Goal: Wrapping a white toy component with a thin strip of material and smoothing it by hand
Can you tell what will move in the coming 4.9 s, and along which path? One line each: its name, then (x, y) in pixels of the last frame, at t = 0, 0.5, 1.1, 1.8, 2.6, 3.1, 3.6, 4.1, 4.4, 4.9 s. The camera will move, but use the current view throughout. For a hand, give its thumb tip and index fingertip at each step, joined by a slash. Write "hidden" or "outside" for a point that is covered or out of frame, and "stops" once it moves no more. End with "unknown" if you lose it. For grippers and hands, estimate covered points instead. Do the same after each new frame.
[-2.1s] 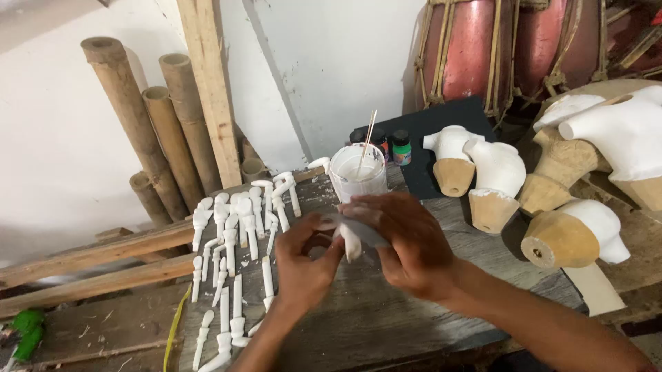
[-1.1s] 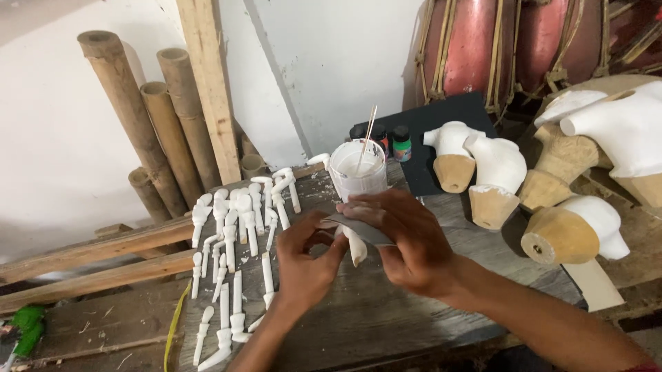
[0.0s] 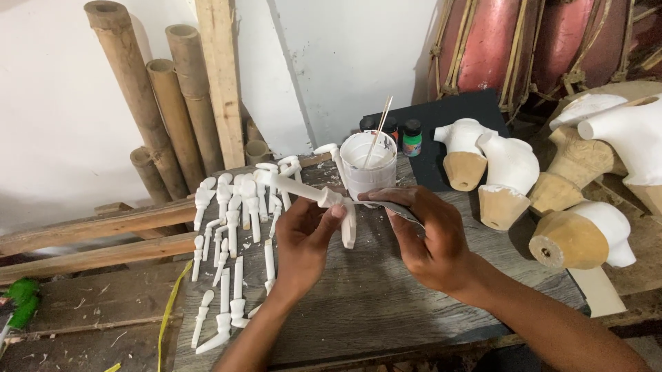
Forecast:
white carved puppet arm: (323, 197) (326, 201) (319, 190) (350, 191) (366, 200) stops
folded grey sandpaper: (396, 209) (397, 207) (390, 208) (386, 216) (387, 221) (389, 218) stops
left hand: (335, 210)/(336, 199) (347, 216)/(342, 198) (324, 203)/(334, 182) (345, 209)/(352, 190) (348, 213)/(365, 198) (349, 214)/(364, 200) (350, 215)/(364, 198) (352, 218)/(365, 203) (353, 219)/(364, 204) (348, 213)/(364, 197)
right hand: (392, 206)/(372, 200) (393, 203)/(372, 197) (389, 205)/(371, 199) (376, 209)/(371, 204) (374, 216)/(375, 215) (375, 215)/(377, 213) (371, 214)/(377, 213) (369, 227)/(380, 210) (373, 223)/(383, 208) (376, 212)/(379, 208)

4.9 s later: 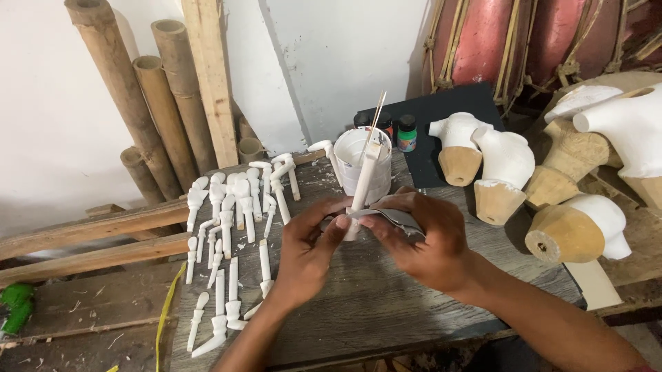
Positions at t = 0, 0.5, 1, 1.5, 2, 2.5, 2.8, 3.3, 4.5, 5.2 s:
folded grey sandpaper: (387, 216) (386, 216) (388, 220) (390, 221) (390, 221) (392, 224) (388, 222) (385, 229) (386, 220) (391, 226)
left hand: (343, 213)/(359, 196) (347, 218)/(360, 199) (347, 219)/(360, 200) (348, 220)/(359, 204) stops
right hand: (371, 213)/(374, 208) (374, 212)/(375, 208) (370, 215)/(370, 213) (365, 226)/(376, 214) (364, 229)/(374, 214) (365, 230)/(374, 217) (366, 230)/(376, 213) (361, 238)/(373, 218) (369, 228)/(380, 211) (362, 236)/(377, 216)

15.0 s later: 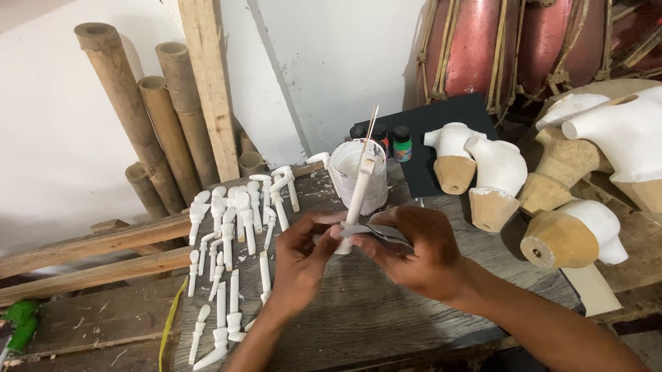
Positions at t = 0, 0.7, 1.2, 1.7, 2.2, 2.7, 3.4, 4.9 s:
folded grey sandpaper: (379, 231) (379, 230) (380, 232) (379, 230) (376, 232) (376, 228) (378, 227) (381, 216)
right hand: (356, 242)/(372, 228) (356, 243)/(376, 220) (358, 243)/(376, 223) (358, 242)/(374, 224) (355, 243)/(373, 227) (357, 242)/(373, 224) (359, 241)/(373, 221) (365, 228)/(381, 215)

